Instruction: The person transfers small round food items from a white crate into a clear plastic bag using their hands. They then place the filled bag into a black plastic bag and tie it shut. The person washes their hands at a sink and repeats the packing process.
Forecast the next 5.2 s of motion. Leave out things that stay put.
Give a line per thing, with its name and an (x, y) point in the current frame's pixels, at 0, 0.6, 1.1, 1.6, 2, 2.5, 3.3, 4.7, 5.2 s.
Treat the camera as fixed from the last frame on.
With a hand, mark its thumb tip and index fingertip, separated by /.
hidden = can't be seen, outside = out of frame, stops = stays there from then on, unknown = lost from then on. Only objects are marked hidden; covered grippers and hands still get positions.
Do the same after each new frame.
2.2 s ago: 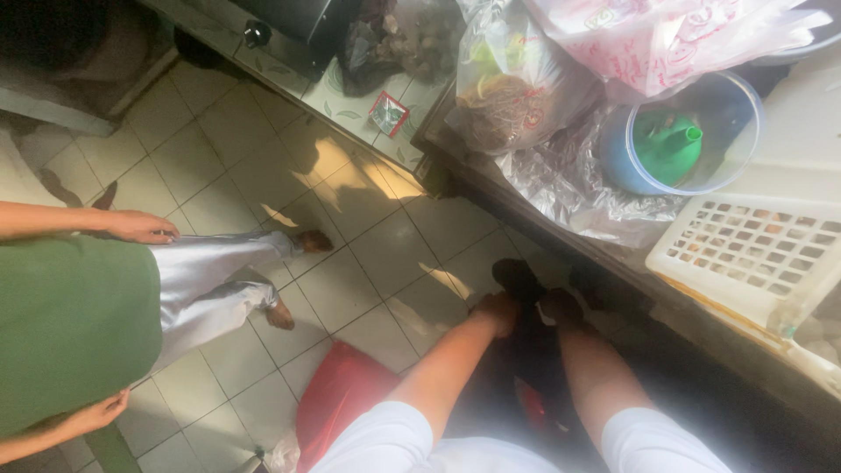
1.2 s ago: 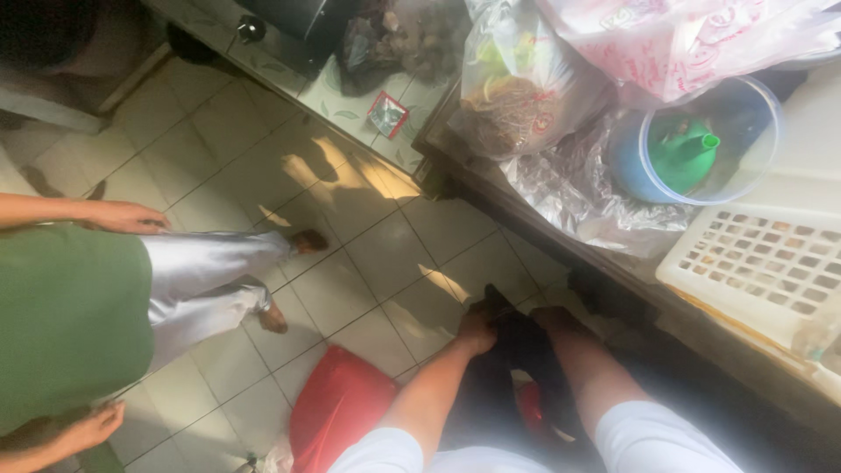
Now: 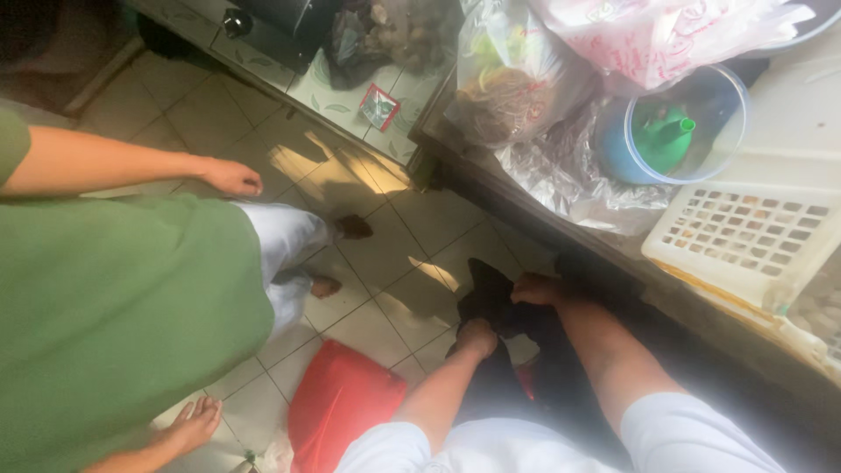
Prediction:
left hand: (493, 326)/(490, 324) (471, 336)/(468, 339) (489, 370)/(485, 355) (780, 314)/(782, 286) outside outside outside (317, 438)/(271, 428) (316, 329)/(262, 325)
right hand: (508, 302)/(508, 300) (538, 325)/(548, 325) (586, 367)/(585, 366) outside/(830, 462) outside outside outside (309, 368)/(272, 354) (337, 212)/(321, 198)

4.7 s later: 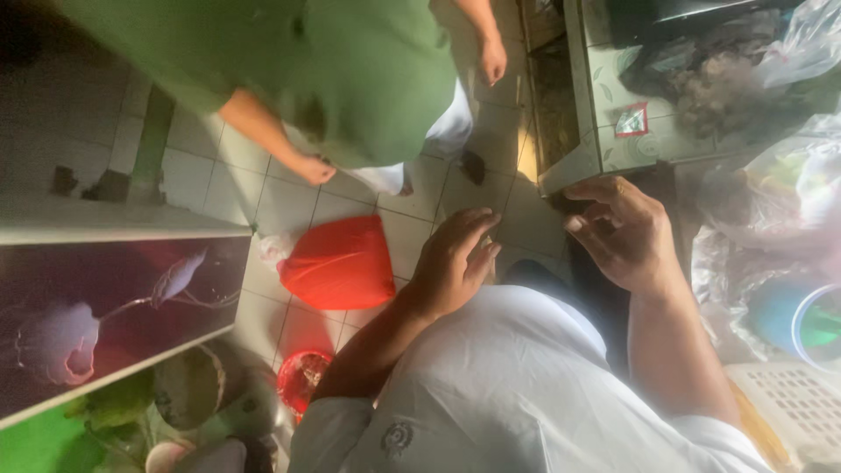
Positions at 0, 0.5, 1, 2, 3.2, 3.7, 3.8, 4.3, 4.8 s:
left hand: (498, 246)/(495, 213) (515, 198)/(495, 156) (447, 174)/(428, 146) (444, 177)/(444, 172) (505, 132)/(505, 137) unknown
right hand: (567, 219)/(571, 191) (632, 169)/(637, 151) (518, 147)/(513, 122) (458, 83)/(475, 77) (497, 142)/(497, 143) (484, 133)/(481, 140) (481, 131)/(478, 138) (443, 151)/(444, 147) (525, 96)/(532, 94)

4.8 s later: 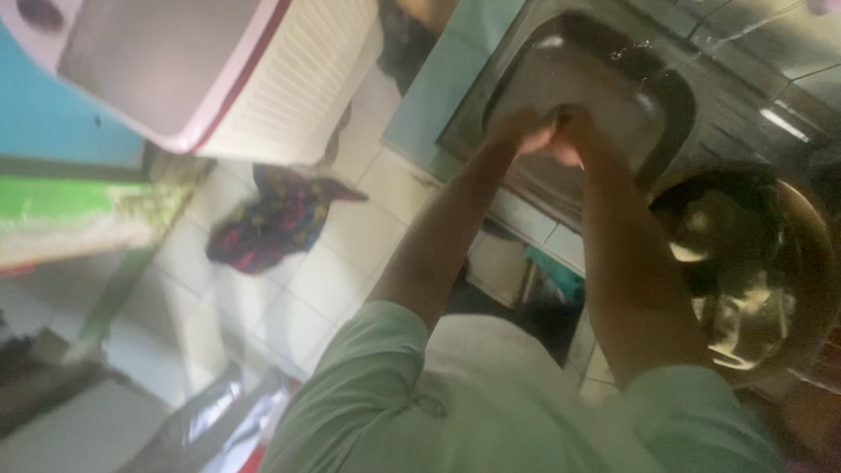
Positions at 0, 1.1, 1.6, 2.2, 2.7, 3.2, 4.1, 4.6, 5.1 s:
left hand: (634, 166)/(657, 153) (402, 371)/(416, 368) (419, 436)/(434, 429) outside outside outside outside outside outside
right hand: (744, 128)/(766, 122) (396, 324)/(401, 308) (322, 373)/(331, 363) outside outside outside outside outside outside

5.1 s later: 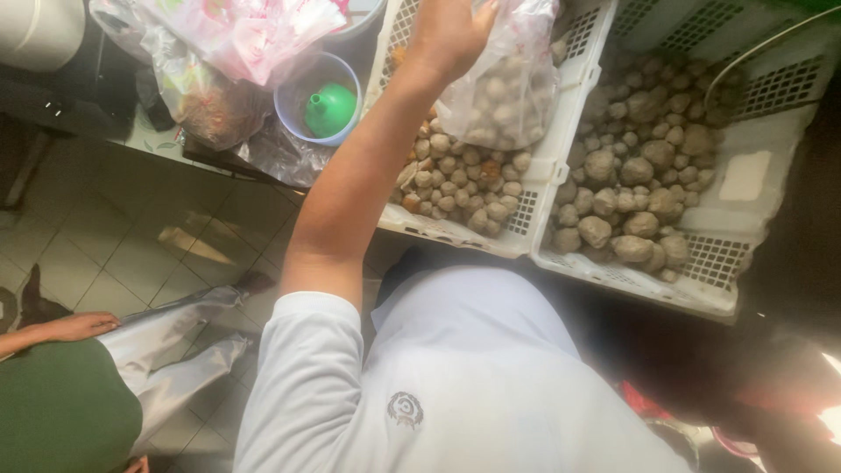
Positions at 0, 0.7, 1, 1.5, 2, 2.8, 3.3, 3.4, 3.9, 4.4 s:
clear plastic bag of meatballs: (499, 85) (524, 97) (485, 132) (477, 165) (472, 174) (451, 151) (455, 160) (448, 168) (461, 176) (481, 134)
left hand: (499, 1)/outside (568, 91)/(570, 102) (428, 106)/(438, 88) (411, 180)/(409, 128) (407, 173)/(397, 118) (469, 194)/(469, 155) (466, 163)/(454, 111) (471, 150)/(463, 100) (430, 158)/(434, 151) (423, 156)/(429, 117)
right hand: (565, 343)/(566, 330) (572, 114)/(594, 76) (611, 99)/(627, 111) (552, 154)/(567, 164) (585, 169)/(598, 167) (494, 230)/(479, 161) (596, 49)/(551, 52) (608, 21)/(559, 31) (513, 78)/(486, 57) (454, 154)/(456, 134)

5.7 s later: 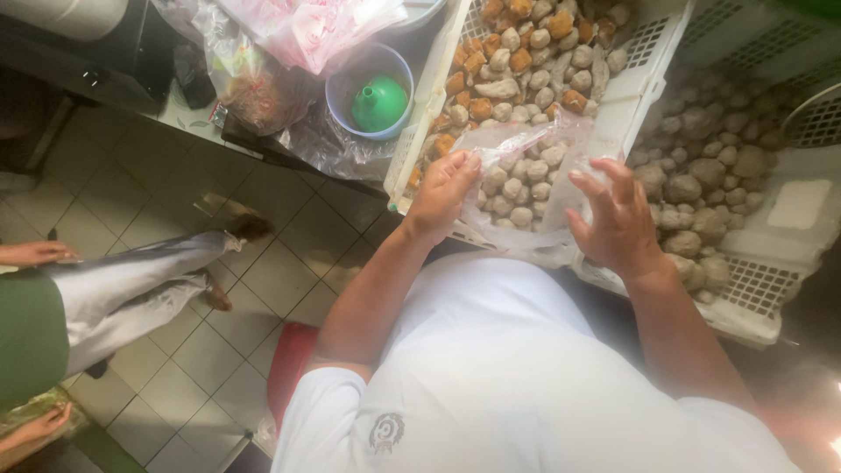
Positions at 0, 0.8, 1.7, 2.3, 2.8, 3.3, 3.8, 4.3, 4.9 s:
clear plastic bag of meatballs: (528, 181) (533, 193) (537, 187) (524, 177) (522, 178) (525, 173) (520, 167) (559, 194) (544, 202)
small round pale meatball: hidden hidden hidden (544, 49) (558, 35) (589, 87) (515, 199) (646, 202) (620, 223)
left hand: (476, 162)/(491, 168) (489, 172)/(498, 186) (502, 177)/(510, 189) (505, 170)/(515, 181) (500, 170)/(508, 181) (502, 173)/(513, 161) (498, 166)/(513, 157) (563, 187)/(567, 179) (496, 169)/(503, 163)
right hand: (571, 218)/(575, 177) (636, 239)/(633, 224) (548, 46)/(545, 37) (546, 60)/(546, 34) (549, 42)/(548, 18) (604, 69)/(588, 69) (531, 167)/(517, 157) (625, 194)/(673, 157) (597, 224)/(646, 171)

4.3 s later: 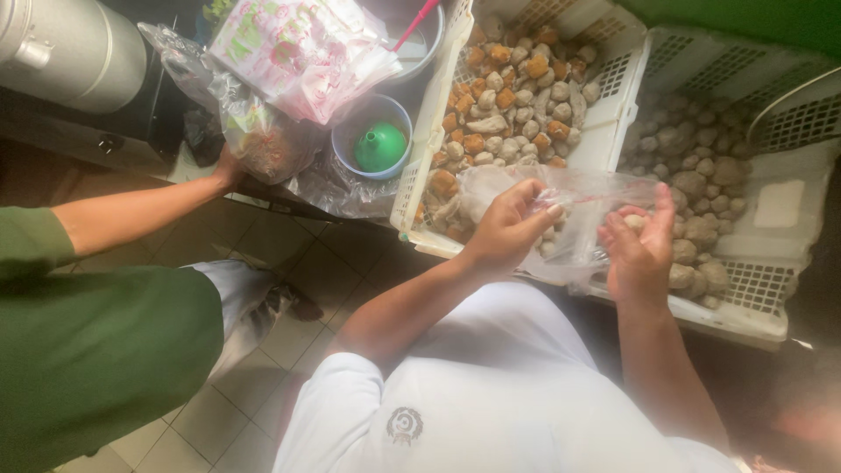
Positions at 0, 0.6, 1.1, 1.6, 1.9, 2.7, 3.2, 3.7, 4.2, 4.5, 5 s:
clear plastic bag of meatballs: (552, 221) (538, 229) (546, 213) (542, 207) (547, 217) (547, 218) (535, 218) (534, 221) (552, 239) (542, 217) (529, 218)
small round pale meatball: (633, 225) (612, 246) (624, 221) (614, 214) (595, 248) (586, 253) (591, 261) (595, 269) (599, 277) hidden hidden
left hand: (554, 214)/(557, 207) (491, 200)/(497, 195) (507, 185)/(516, 194) (505, 177)/(512, 171) (527, 242)/(530, 231) (505, 212)/(512, 195) (509, 229)/(520, 238) (482, 204)/(493, 220) (543, 248)/(552, 248) (509, 213)/(524, 218) (511, 218)/(517, 232)
right hand: (613, 218)/(653, 183) (590, 248)/(630, 197) (602, 216)/(625, 181) (589, 211)/(593, 187) (575, 252)/(570, 229) (574, 261)/(573, 237) (540, 241)/(535, 218) (554, 253)/(548, 220) (592, 290)/(596, 254) (554, 257)/(546, 229) (534, 228)/(531, 214)

